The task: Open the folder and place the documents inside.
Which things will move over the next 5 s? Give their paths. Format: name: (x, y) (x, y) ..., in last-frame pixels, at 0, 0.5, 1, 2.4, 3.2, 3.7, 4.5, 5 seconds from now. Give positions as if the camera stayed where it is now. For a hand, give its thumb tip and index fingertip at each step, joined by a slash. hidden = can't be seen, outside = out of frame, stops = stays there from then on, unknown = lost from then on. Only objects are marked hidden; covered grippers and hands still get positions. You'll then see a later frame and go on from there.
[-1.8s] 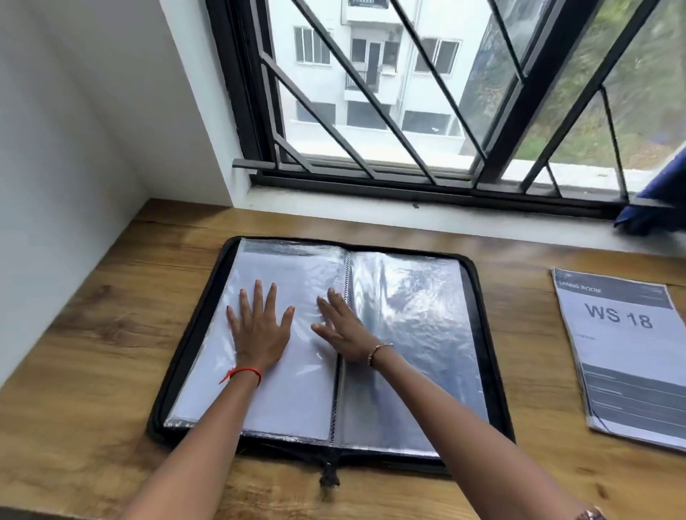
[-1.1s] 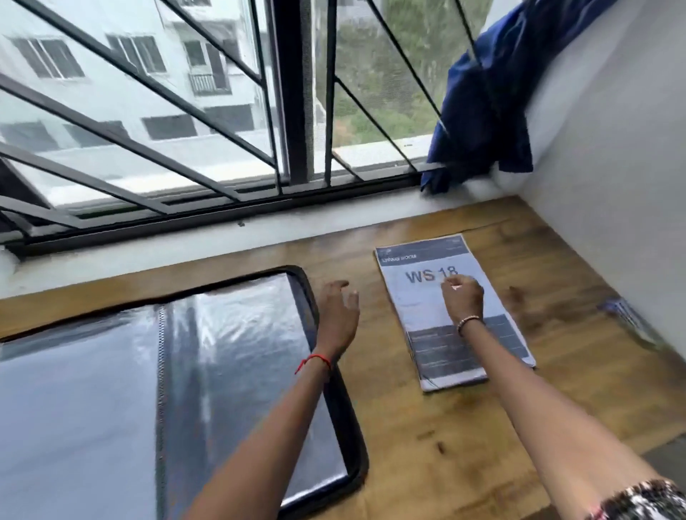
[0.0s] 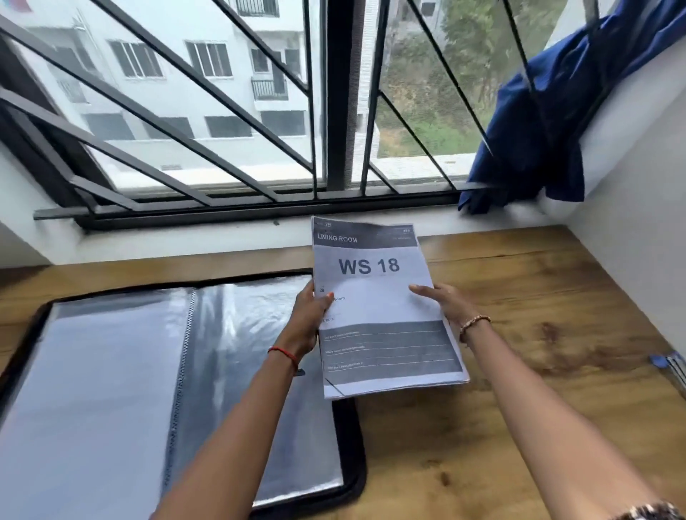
WS 18 document stack: (382, 308) (302, 283) (288, 295) (331, 270) (343, 271) (345, 270) (288, 163) (232, 195)
left hand: (331, 298)/(335, 280) (221, 280)/(235, 283) (230, 290)/(232, 285) (231, 291)/(230, 283) (240, 288)/(234, 283) (234, 284)/(234, 284) (227, 291)/(227, 291) (223, 293)/(223, 293)
right hand: (406, 289)/(408, 285) (331, 285)/(334, 265) (314, 283)/(319, 269) (343, 266)/(352, 257) (365, 278)/(362, 257) (368, 278)/(362, 256) (305, 180)/(322, 162) (257, 189)/(263, 185)

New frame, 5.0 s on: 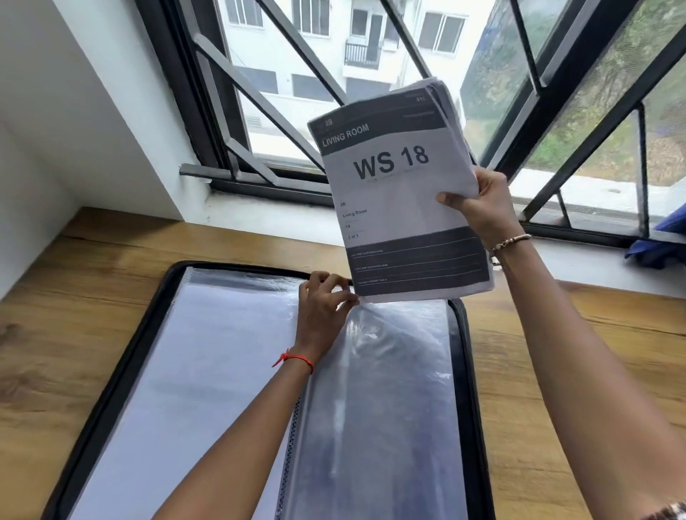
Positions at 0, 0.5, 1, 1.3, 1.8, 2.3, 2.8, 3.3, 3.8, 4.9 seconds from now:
WS 18 document stack: (401, 198) (375, 193) (368, 210) (355, 200) (356, 217) (365, 223) (361, 226) (355, 228) (377, 258) (372, 266)
left hand: (355, 301)/(355, 301) (355, 291)/(355, 292) (365, 294)/(363, 293) (385, 289)/(381, 293) (426, 303)/(420, 301) (438, 305)/(435, 306) (434, 304)/(426, 308) (433, 302)/(433, 302) (425, 297)/(419, 287) (447, 312)/(417, 292)
right hand: (434, 198)/(443, 196) (405, 195)/(410, 176) (394, 203)/(393, 189) (379, 202)/(383, 191) (370, 224)/(378, 220) (399, 246)/(397, 230) (391, 247)/(395, 233) (386, 248)/(391, 236) (408, 277)/(410, 275) (425, 263)/(420, 258)

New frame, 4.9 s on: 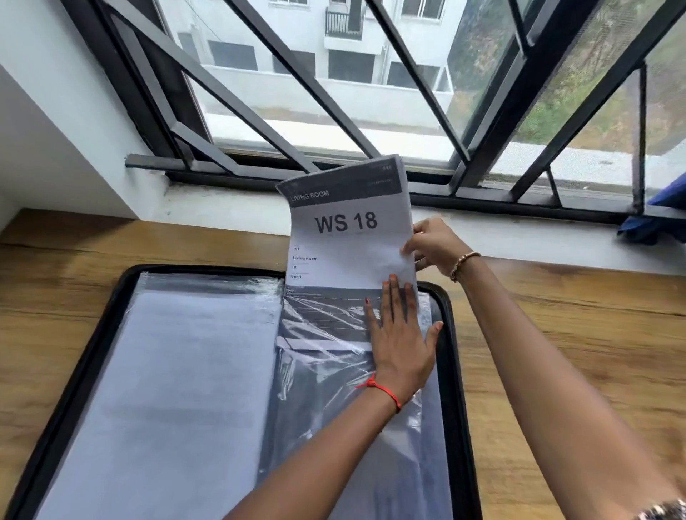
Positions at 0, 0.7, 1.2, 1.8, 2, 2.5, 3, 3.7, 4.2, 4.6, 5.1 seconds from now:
WS 18 document stack: (348, 259) (348, 249) (356, 292) (359, 339) (359, 341) (361, 396) (357, 426) (357, 438) stops
left hand: (429, 308)/(398, 286) (412, 300)/(410, 292) (414, 275)/(415, 252) (420, 288)/(415, 274) (416, 321)/(385, 292) (418, 352)/(387, 309) (408, 361)/(374, 317) (399, 429)/(367, 371) outside/(370, 463) outside/(360, 484) outside/(294, 472)
right hand: (405, 253)/(400, 249) (404, 234)/(394, 229) (404, 252)/(403, 256) (402, 257)/(403, 249) (392, 252)/(393, 242) (390, 283)/(396, 282) (371, 286)/(361, 296) (375, 371)/(399, 329) outside/(407, 425) (397, 506)/(444, 457) (403, 498)/(449, 467)

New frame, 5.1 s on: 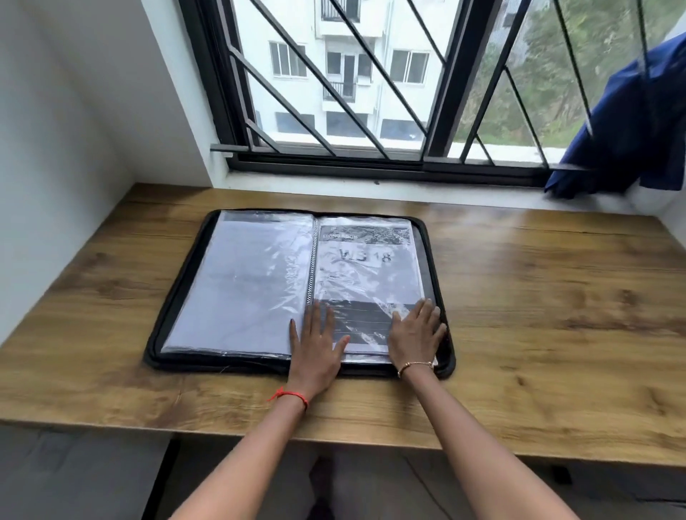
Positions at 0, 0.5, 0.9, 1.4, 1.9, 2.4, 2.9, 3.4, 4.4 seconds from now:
left hand: (348, 337)/(328, 301) (236, 302)/(206, 290) (213, 278)/(194, 284) (221, 264)/(213, 276) (330, 225)/(347, 232) (389, 293)/(378, 264) (384, 293)/(377, 265) (372, 318)/(362, 294) (354, 323)/(342, 299)
right hand: (396, 312)/(425, 299) (293, 270)/(308, 256) (260, 257)/(271, 252) (259, 259)/(266, 260) (382, 215)/(367, 221) (393, 267)/(405, 248) (390, 277)/(395, 257) (375, 293)/(386, 278) (361, 291)/(392, 268)

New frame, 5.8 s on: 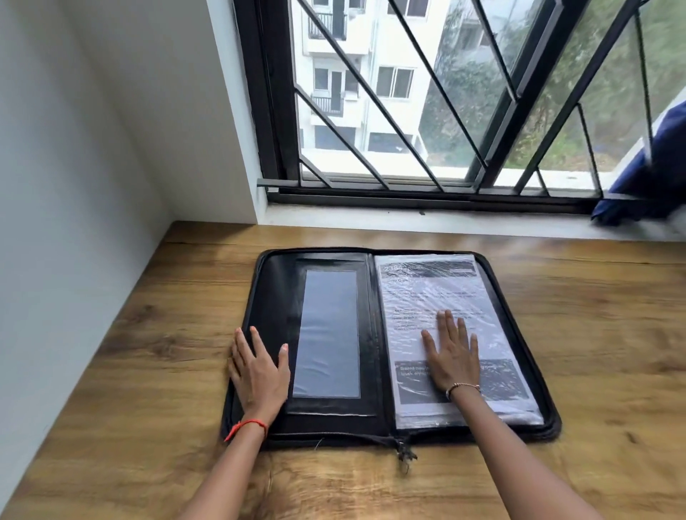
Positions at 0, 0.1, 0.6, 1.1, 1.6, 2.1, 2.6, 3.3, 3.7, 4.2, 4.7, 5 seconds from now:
black zippered folder: (384, 341) (384, 341) (384, 347) (394, 340) (484, 346) (505, 335) (473, 340) (466, 339) stops
left hand: (285, 346)/(251, 329) (272, 345)/(240, 333) (238, 345)/(235, 340) (245, 305)/(247, 301) (421, 243)/(415, 244) (555, 285)/(538, 276) (475, 335)/(454, 304) (472, 355)/(443, 330) (471, 355)/(442, 329) (480, 353)/(450, 315) (449, 368)/(437, 333) (445, 378)/(436, 339)
right hand: (423, 332)/(441, 308) (436, 333)/(459, 312) (457, 346)/(484, 325) (480, 349)/(500, 329) (514, 345)/(502, 341) (537, 300)/(521, 318) (515, 325)/(517, 327) (492, 330)/(493, 305) (493, 331)/(494, 304) (492, 330)/(493, 304) (452, 402)/(449, 406) (420, 459)/(428, 462)

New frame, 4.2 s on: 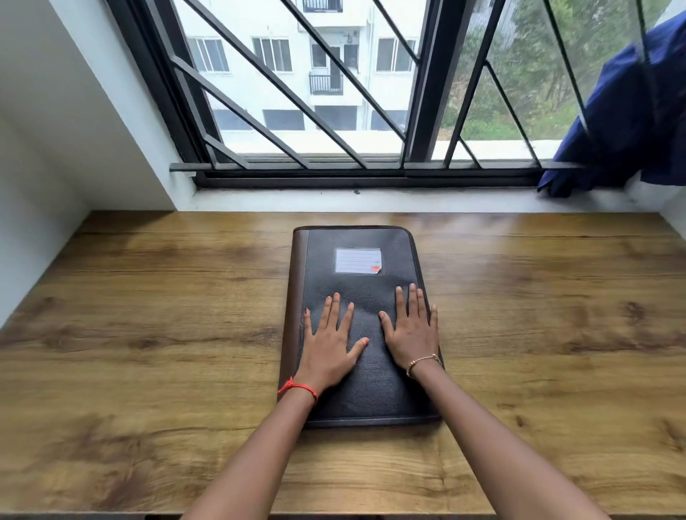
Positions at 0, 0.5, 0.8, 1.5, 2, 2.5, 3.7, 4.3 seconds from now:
left hand: (367, 336)/(350, 298) (325, 353)/(332, 318) (317, 364)/(328, 323) (323, 373)/(325, 342) (322, 368)/(320, 341) (324, 369)/(322, 340) (435, 407)/(439, 369) (430, 387)/(432, 357)
right hand: (383, 312)/(401, 285) (328, 388)/(329, 392) (289, 445)/(288, 449) (295, 433)/(287, 445) (302, 435)/(299, 434) (361, 430)/(359, 426) (447, 390)/(449, 389) (433, 338)/(429, 339)

